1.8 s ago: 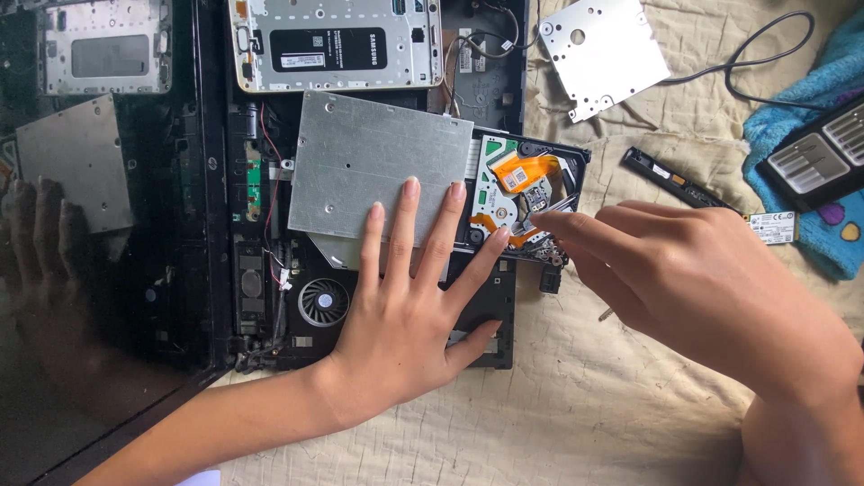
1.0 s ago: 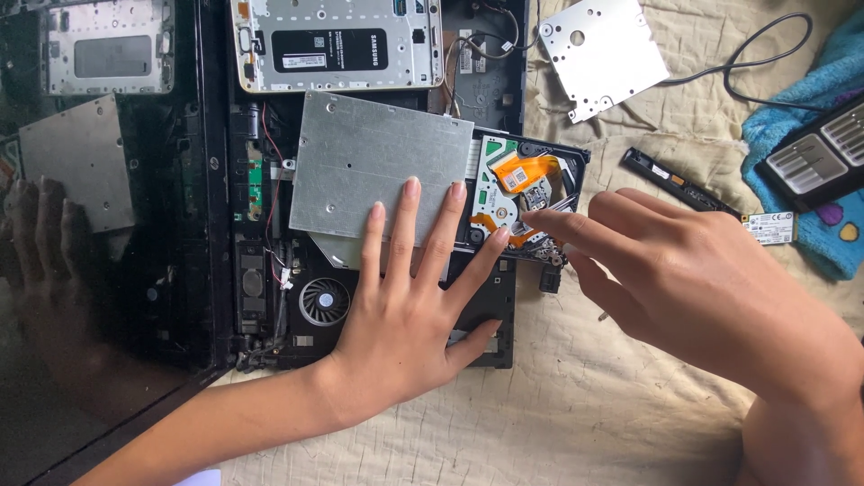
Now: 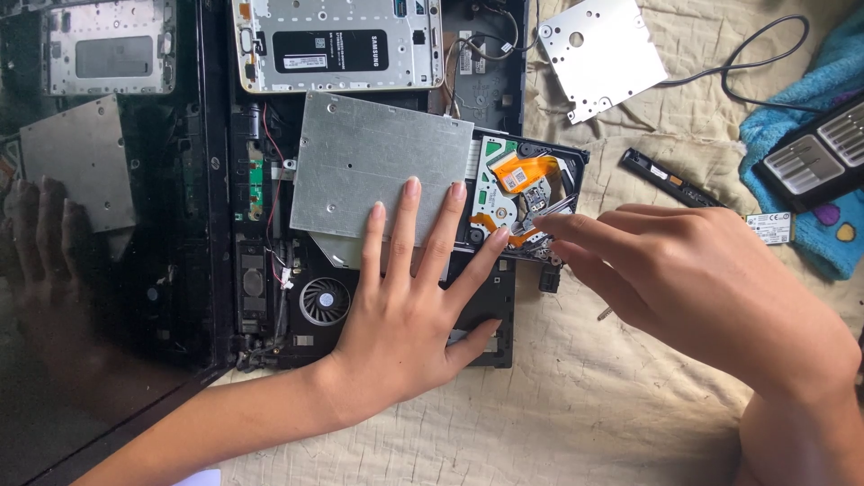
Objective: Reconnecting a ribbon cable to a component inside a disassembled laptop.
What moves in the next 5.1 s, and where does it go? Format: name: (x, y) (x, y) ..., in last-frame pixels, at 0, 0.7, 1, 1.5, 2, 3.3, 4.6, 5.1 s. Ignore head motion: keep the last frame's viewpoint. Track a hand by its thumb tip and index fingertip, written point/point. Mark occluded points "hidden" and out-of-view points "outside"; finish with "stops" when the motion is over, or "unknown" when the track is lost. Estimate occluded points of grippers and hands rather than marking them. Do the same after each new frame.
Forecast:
right hand: (568, 264)/(540, 224) (575, 264)/(540, 226) (570, 260)/(541, 220) (569, 263)/(545, 228) (574, 262)/(549, 229) (583, 241)/(553, 202) (593, 229)/(556, 192) (592, 239)/(543, 191)

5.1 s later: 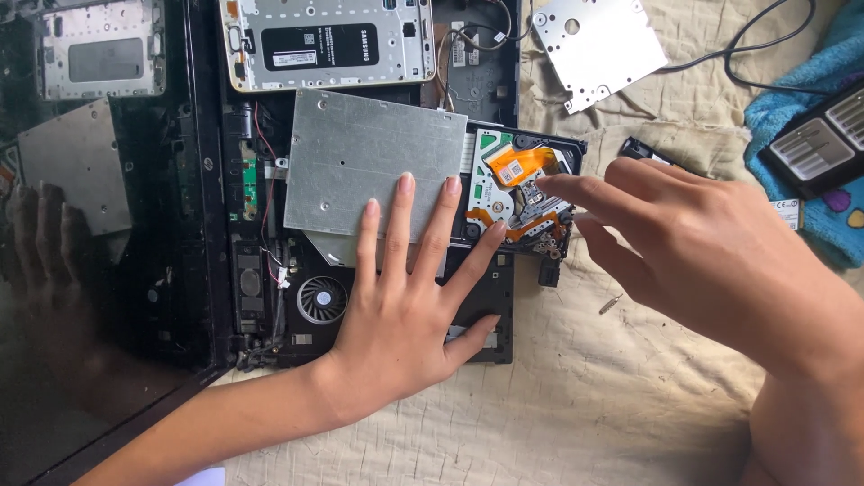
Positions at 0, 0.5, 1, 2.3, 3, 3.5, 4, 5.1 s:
right hand: (592, 230)/(540, 182) (594, 227)/(544, 184) (591, 227)/(541, 184) (591, 229)/(537, 178) (571, 231)/(550, 192) (591, 227)/(545, 182) (592, 218)/(542, 186) (584, 221)/(553, 193)

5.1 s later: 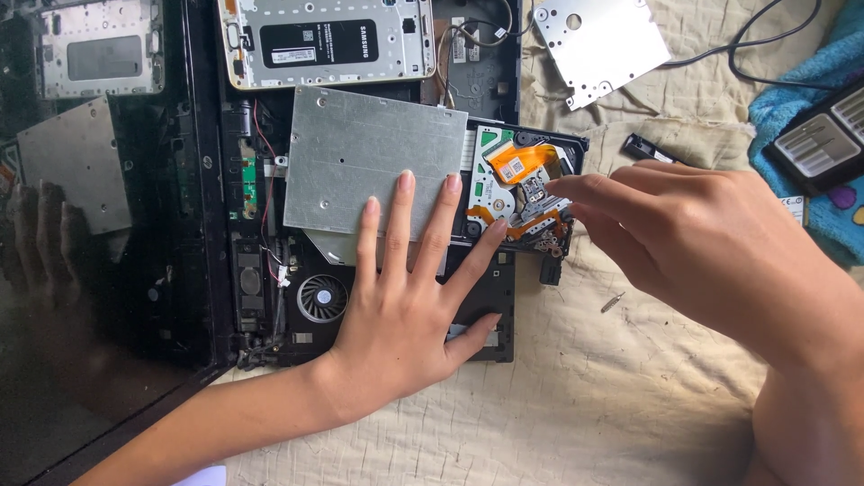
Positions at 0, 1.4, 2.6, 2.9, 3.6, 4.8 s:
right hand: (585, 218)/(554, 190) (583, 225)/(559, 195) (595, 218)/(550, 182) (595, 223)/(543, 177) (587, 228)/(549, 191) (582, 225)/(534, 174)

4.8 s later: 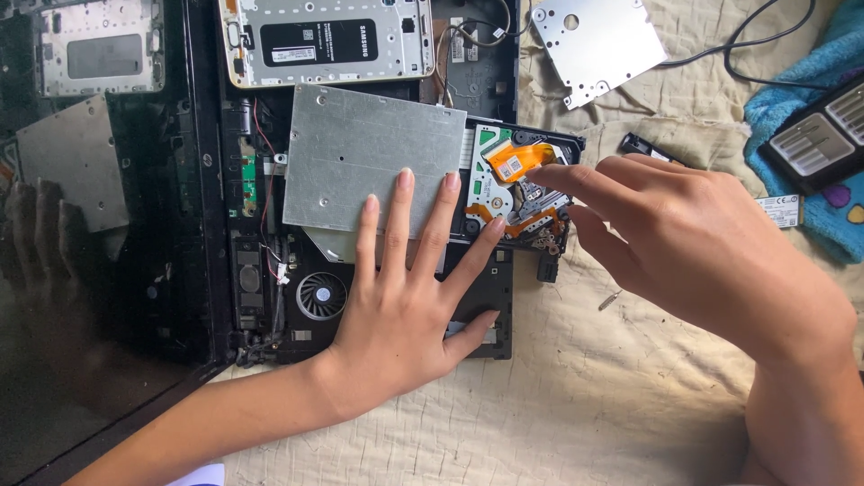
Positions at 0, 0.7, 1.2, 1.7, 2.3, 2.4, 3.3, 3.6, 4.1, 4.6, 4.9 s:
right hand: (579, 223)/(531, 173) (581, 215)/(536, 181) (581, 220)/(538, 180) (567, 209)/(551, 184) (583, 216)/(545, 174) (589, 218)/(546, 173) (591, 222)/(550, 186) (598, 222)/(545, 178) (595, 217)/(555, 186) (581, 219)/(555, 183) (580, 220)/(556, 190)

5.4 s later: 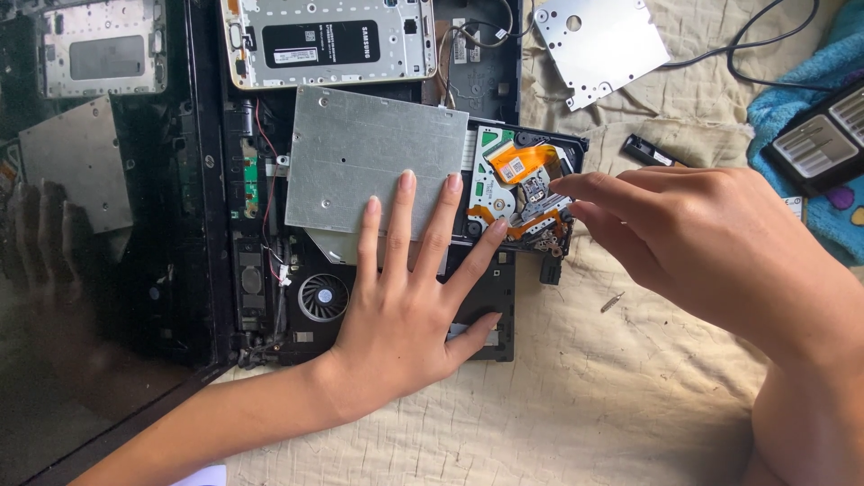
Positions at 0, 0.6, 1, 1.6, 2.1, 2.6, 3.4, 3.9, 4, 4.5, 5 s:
right hand: (585, 215)/(558, 190) (593, 211)/(551, 180) (598, 222)/(547, 183) (592, 213)/(550, 184) (582, 222)/(562, 194) (582, 223)/(552, 179) (592, 214)/(554, 177) (596, 220)/(548, 182) (591, 221)/(547, 176) (601, 220)/(553, 182) (592, 222)/(544, 168)

